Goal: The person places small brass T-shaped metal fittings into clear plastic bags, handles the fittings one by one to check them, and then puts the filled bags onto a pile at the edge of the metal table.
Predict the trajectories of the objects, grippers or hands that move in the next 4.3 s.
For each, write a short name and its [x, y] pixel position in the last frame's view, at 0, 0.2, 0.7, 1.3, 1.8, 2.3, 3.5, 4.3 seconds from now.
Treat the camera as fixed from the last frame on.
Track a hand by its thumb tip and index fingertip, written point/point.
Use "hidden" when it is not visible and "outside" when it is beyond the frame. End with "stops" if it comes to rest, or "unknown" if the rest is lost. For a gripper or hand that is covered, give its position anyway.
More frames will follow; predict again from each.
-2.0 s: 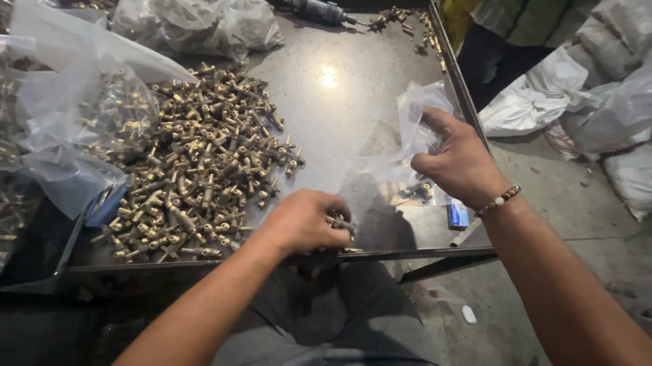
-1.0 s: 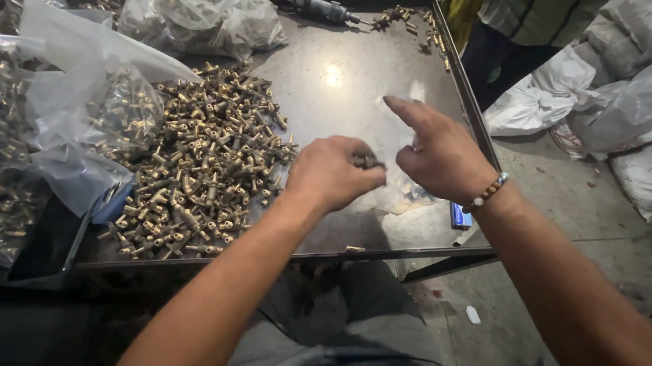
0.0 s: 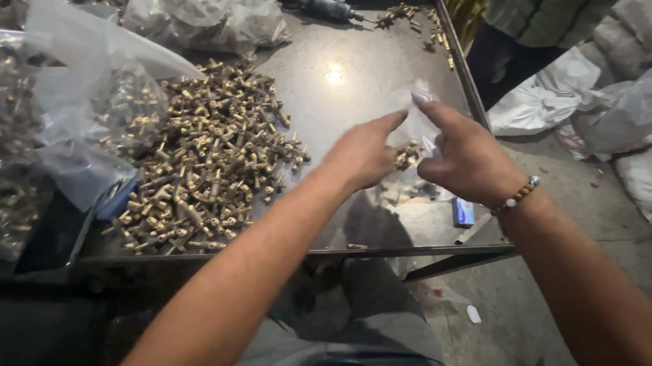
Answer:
clear plastic bag: [407, 147] [415, 151] [468, 81] [410, 156] [424, 165] [422, 164] [423, 159] [419, 158]
handful of brass fittings: [406, 157] [404, 157] [442, 132] hidden hidden hidden hidden hidden
handful of brass fittings: hidden hidden hidden hidden hidden [318, 214] [333, 220] [327, 221]
left hand: [394, 141]/[400, 117] [374, 155]/[385, 131] [398, 90]/[432, 47] [283, 195]/[288, 184] [263, 201]/[282, 168] [289, 233]/[300, 179] [316, 227]/[332, 185] [334, 246]/[333, 179]
right hand: [424, 169]/[415, 98] [439, 175]/[416, 146] [508, 80]/[521, 20] [417, 207]/[424, 172] [438, 193]/[462, 157] [432, 194]/[458, 157] [434, 190]/[445, 177] [430, 190]/[446, 163]

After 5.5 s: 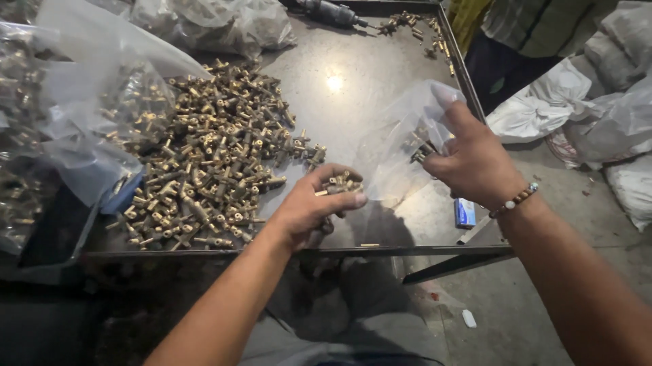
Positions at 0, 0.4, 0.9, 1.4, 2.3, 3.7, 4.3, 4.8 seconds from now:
clear plastic bag: [410, 140] [406, 115] [454, 109] [477, 121] [448, 149] [424, 114] [437, 100] [435, 130]
handful of brass fittings: [341, 188] [418, 134] [442, 128] hidden hidden hidden hidden hidden
handful of brass fittings: hidden hidden hidden [320, 158] [350, 199] [435, 146] [431, 111] hidden
left hand: [361, 202]/[358, 182] [435, 148]/[430, 129] [425, 119]/[454, 77] [336, 122]/[336, 94] [320, 197]/[338, 165] [439, 152]/[441, 156] [437, 98]/[422, 96] [411, 101]/[413, 104]
right hand: [430, 158]/[436, 89] [425, 163]/[430, 87] [464, 139]/[463, 76] [487, 147]/[511, 109] [446, 187]/[466, 159] [437, 164]/[441, 73] [438, 159]/[452, 94] [465, 143]/[443, 121]

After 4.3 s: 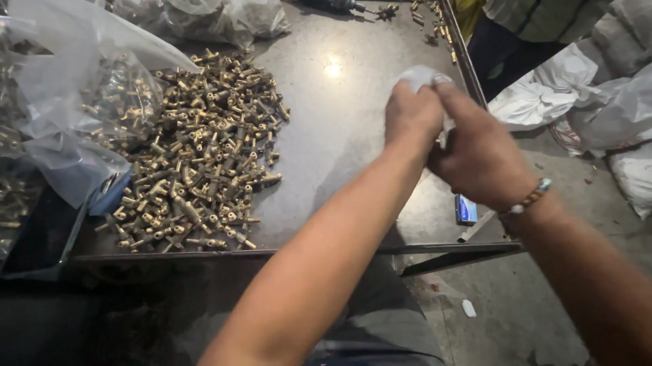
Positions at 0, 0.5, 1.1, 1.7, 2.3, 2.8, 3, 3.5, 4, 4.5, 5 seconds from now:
clear plastic bag: [423, 89] [421, 122] [423, 145] [421, 148] [422, 143] [424, 146] [426, 146] [426, 142] [422, 142] [407, 125] [417, 94]
handful of brass fittings: hidden hidden [290, 196] [300, 211] [316, 217] [322, 226] [327, 227] [343, 222] [359, 220] [348, 214] [434, 114]
left hand: [423, 87]/[408, 86] [395, 92]/[398, 94] [280, 209]/[305, 156] [265, 213]/[286, 162] [294, 220]/[326, 167] [303, 249]/[328, 190] [312, 249]/[340, 200] [342, 249]/[364, 198] [360, 246]/[374, 217] [351, 230]/[359, 202] [444, 115]/[439, 121]
right hand: [424, 153]/[437, 84] [452, 135]/[428, 113] [429, 192]/[447, 153] [432, 187]/[455, 150] [431, 189]/[453, 150] [432, 189]/[454, 150] [431, 188]/[454, 148] [432, 187]/[452, 148] [432, 187]/[454, 150] [431, 150]/[444, 95] [423, 158]/[427, 81]

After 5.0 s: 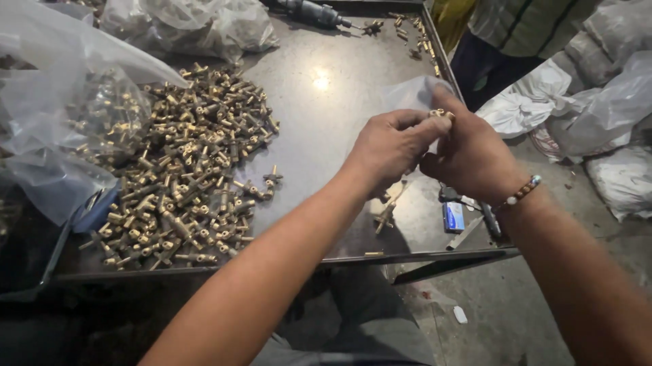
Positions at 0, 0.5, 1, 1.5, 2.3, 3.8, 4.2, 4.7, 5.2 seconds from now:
clear plastic bag: [416, 102] [446, 98] [457, 99] [436, 148] [434, 152] [441, 134] [442, 130] [445, 127] [436, 120]
handful of brass fittings: [433, 122] [445, 96] hidden hidden hidden hidden hidden hidden hidden
handful of brass fittings: hidden hidden hidden hidden [324, 195] [387, 200] [382, 202] [441, 166] [419, 122]
left hand: [443, 124]/[437, 129] [443, 89]/[434, 91] [414, 106]/[407, 92] [248, 219]/[256, 190] [254, 221]/[267, 201] [399, 227]/[393, 186] [389, 212]/[395, 196] [457, 169]/[465, 145] [425, 97]/[411, 99]
right hand: [422, 165]/[425, 89] [440, 148]/[449, 85] [487, 82]/[499, 35] [446, 196]/[469, 152] [448, 197]/[468, 162] [464, 157]/[495, 100] [457, 153]/[474, 94] [464, 179]/[474, 101] [451, 177]/[443, 121]

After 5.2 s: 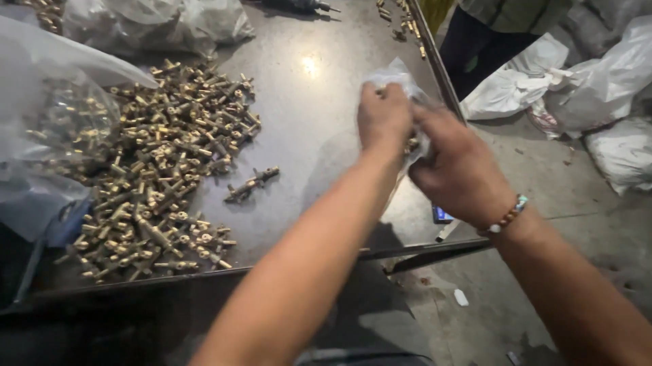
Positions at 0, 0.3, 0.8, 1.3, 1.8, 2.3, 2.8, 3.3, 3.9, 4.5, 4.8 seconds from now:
clear plastic bag: [399, 107] [402, 116] [395, 137] [375, 161] [370, 155] [370, 153] [368, 153] [372, 153] [373, 153] [371, 154] [368, 153]
handful of brass fittings: [392, 110] [399, 129] hidden hidden hidden hidden hidden hidden hidden hidden hidden
handful of brass fittings: hidden hidden hidden hidden [268, 221] [271, 229] [284, 249] [284, 249] [284, 249] [284, 249] [283, 243]
left hand: [394, 84]/[383, 86] [399, 151]/[390, 143] [294, 128]/[284, 106] [206, 218]/[213, 175] [218, 238]/[235, 206] [252, 224]/[271, 187] [252, 214]/[251, 206] [235, 250]/[242, 234] [280, 199]/[291, 185] [282, 191]/[282, 179] [311, 251]/[287, 215]
right hand: [420, 165]/[406, 107] [450, 143]/[427, 117] [435, 133]/[430, 74] [399, 204]/[417, 161] [395, 198]/[412, 164] [395, 201]/[413, 159] stops

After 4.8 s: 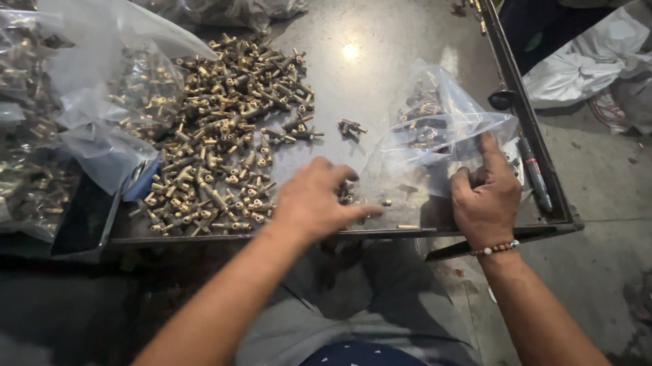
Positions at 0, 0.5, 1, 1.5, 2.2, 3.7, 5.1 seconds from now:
clear plastic bag: [440, 124] [439, 121] [440, 116] [461, 100] [458, 126] [464, 128] [488, 95]
handful of brass fittings: [351, 201] [367, 198] [371, 157] [451, 121] hidden hidden hidden
handful of brass fittings: hidden hidden hidden hidden [342, 155] [361, 175] [479, 87]
left hand: [377, 211]/[353, 177] [368, 211]/[374, 186] [388, 166]/[382, 143] [455, 90]/[458, 63] [316, 164]/[351, 135] [328, 152]/[334, 126] [492, 97]/[480, 83]
right hand: [460, 172]/[484, 131] [482, 150]/[492, 84] [467, 148]/[478, 70] [480, 132]/[481, 56] [467, 169]/[502, 120] [469, 171]/[501, 122] [482, 138]/[493, 71]

